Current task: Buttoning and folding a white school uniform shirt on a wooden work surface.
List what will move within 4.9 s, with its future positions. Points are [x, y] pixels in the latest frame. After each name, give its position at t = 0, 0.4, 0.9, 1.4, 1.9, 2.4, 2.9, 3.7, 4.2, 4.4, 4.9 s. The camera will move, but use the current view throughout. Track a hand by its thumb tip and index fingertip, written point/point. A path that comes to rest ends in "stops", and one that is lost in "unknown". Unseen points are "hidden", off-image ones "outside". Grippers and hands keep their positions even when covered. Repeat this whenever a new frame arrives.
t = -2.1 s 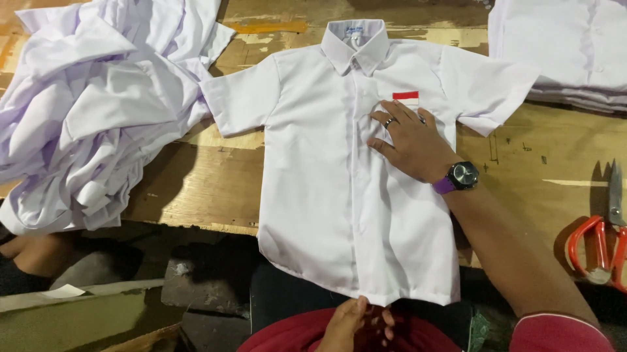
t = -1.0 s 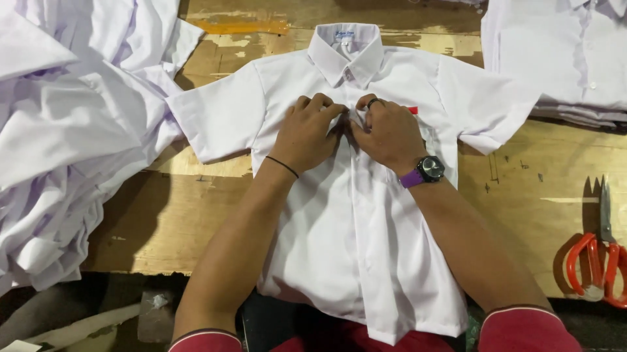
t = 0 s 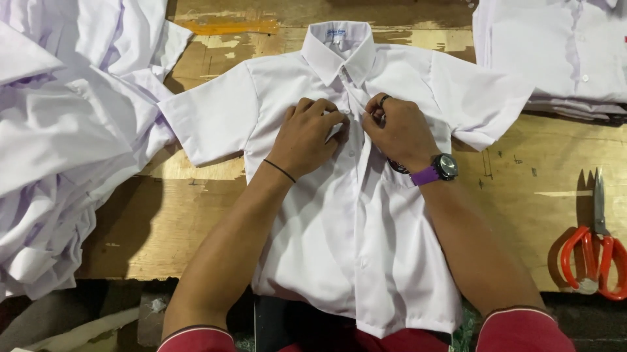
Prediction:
left hand: [338, 136]/[343, 123] [341, 131]/[342, 114] [346, 114]/[344, 107] [341, 113]/[347, 104] [340, 112]/[348, 101] [340, 111]/[348, 100] [346, 109]/[347, 96] [348, 106]/[343, 94] [345, 105]/[341, 93] [344, 106]/[339, 91] [341, 106]/[327, 85]
right hand: [364, 114]/[370, 113] [363, 113]/[365, 112] [356, 107]/[360, 106] [361, 105]/[357, 104] [363, 105]/[356, 104] [358, 109]/[351, 100] [358, 111]/[354, 102] stops

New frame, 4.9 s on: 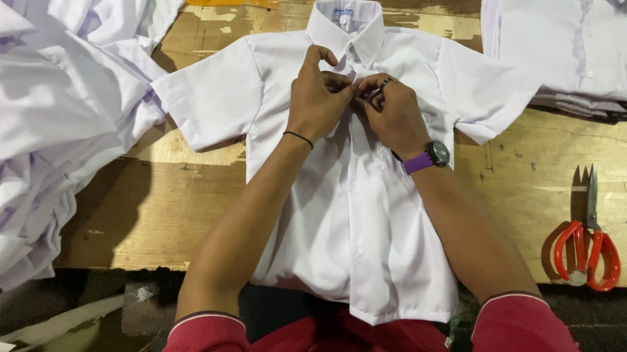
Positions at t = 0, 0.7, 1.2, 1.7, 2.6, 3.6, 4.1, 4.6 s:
left hand: [348, 91]/[334, 67] [344, 94]/[339, 60] [333, 100]/[345, 70] [341, 105]/[342, 85] [342, 120]/[332, 123] [350, 131]/[350, 80] [354, 151]/[343, 91] [340, 135]/[338, 121]
right hand: [361, 100]/[360, 90] [359, 99]/[359, 91] [370, 100]/[357, 89] [365, 100]/[359, 87] [342, 50]/[349, 43] [351, 100]/[359, 96] [349, 104]/[344, 77] [359, 117]/[349, 82]

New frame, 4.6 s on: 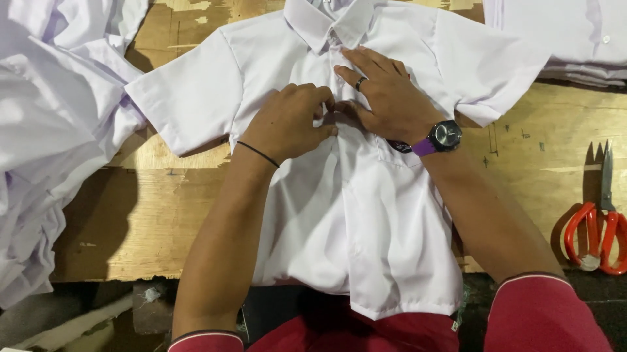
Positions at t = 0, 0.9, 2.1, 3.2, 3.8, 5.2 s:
left hand: [331, 128]/[329, 112] [326, 137]/[339, 125] [328, 126]/[347, 123] stops
right hand: [351, 105]/[337, 67] [363, 128]/[364, 129] [362, 138]/[360, 126] [357, 129]/[359, 120] [361, 128]/[363, 107] [359, 128]/[363, 112]

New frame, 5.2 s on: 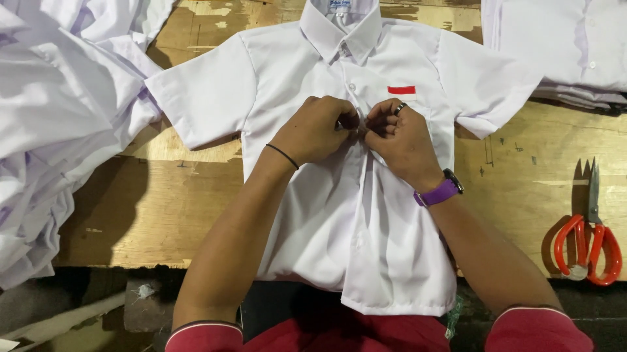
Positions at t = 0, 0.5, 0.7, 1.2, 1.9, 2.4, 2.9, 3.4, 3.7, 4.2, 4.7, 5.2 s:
left hand: [345, 131]/[354, 126] [351, 128]/[355, 128] [345, 125]/[351, 123] [344, 124]/[350, 120] [348, 124]/[352, 122] [347, 128]/[353, 123] [345, 133]/[353, 126] [342, 132]/[352, 127] [343, 133]/[350, 121] [341, 133]/[344, 113] [343, 134]/[340, 112] [346, 141]/[346, 120]
right hand: [365, 133]/[370, 118] [366, 134]/[361, 116] [359, 139]/[358, 119] [360, 140]/[359, 121] [364, 137]/[360, 122] [363, 136]/[361, 122] [363, 135]/[359, 130] stops

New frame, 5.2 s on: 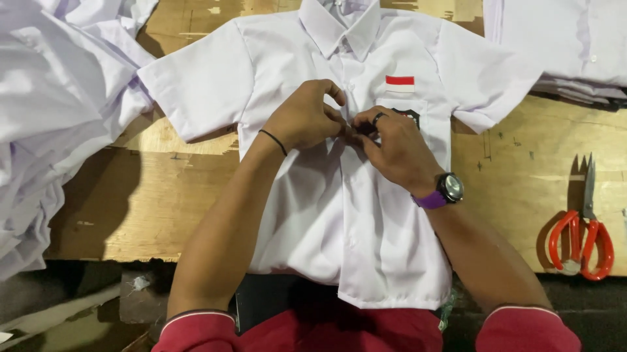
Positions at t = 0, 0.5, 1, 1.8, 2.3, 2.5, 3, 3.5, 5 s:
left hand: [345, 133]/[346, 111] [347, 130]/[345, 104] [359, 120]/[349, 93] [353, 122]/[351, 90] [343, 123]/[345, 100] [344, 125]/[348, 97] [346, 121]/[345, 104] [338, 115]/[340, 121] [345, 140]/[334, 143]
right hand: [364, 135]/[355, 124] [357, 129]/[355, 122] [369, 124]/[360, 113] [364, 119]/[362, 115] [362, 128]/[358, 115] [363, 130]/[358, 118] [368, 133]/[360, 113] [375, 132]/[366, 115] [332, 30]/[342, 30]

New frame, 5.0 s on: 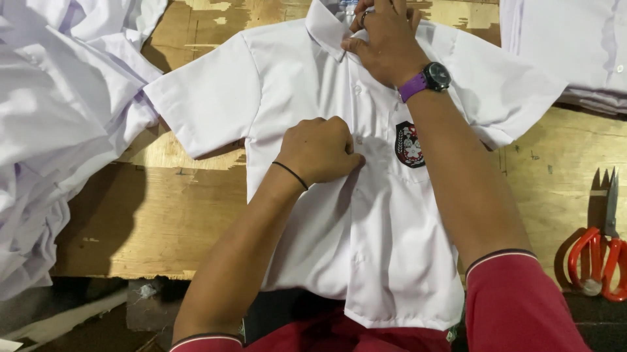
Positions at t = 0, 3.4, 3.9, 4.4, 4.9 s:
white short-sleeved school uniform shirt: [359, 161] [355, 164] [356, 168] [346, 141] [344, 145]
left hand: [356, 159]/[345, 161] [353, 346]/[361, 331] [213, 72]/[199, 48] [172, 30]/[165, 31] [313, 143]/[323, 136]

